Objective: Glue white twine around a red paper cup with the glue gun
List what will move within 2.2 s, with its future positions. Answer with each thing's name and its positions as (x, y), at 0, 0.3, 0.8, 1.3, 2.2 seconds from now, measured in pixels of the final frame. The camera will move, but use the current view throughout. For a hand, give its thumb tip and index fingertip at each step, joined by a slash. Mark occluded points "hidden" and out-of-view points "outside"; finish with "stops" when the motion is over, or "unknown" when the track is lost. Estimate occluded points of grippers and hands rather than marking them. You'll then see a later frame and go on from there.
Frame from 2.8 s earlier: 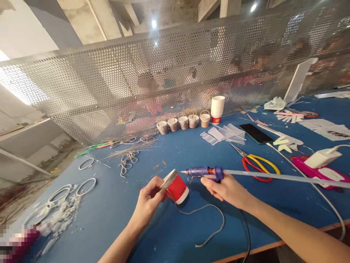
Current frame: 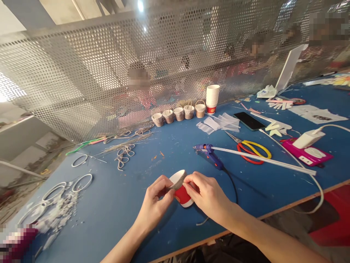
white twine piece: (205, 221) (205, 220) (206, 219) (208, 218) (210, 217)
left hand: (174, 189)/(174, 197) (172, 184)/(171, 201) (175, 185)/(174, 202) (179, 189)/(181, 195) (180, 190)/(175, 197)

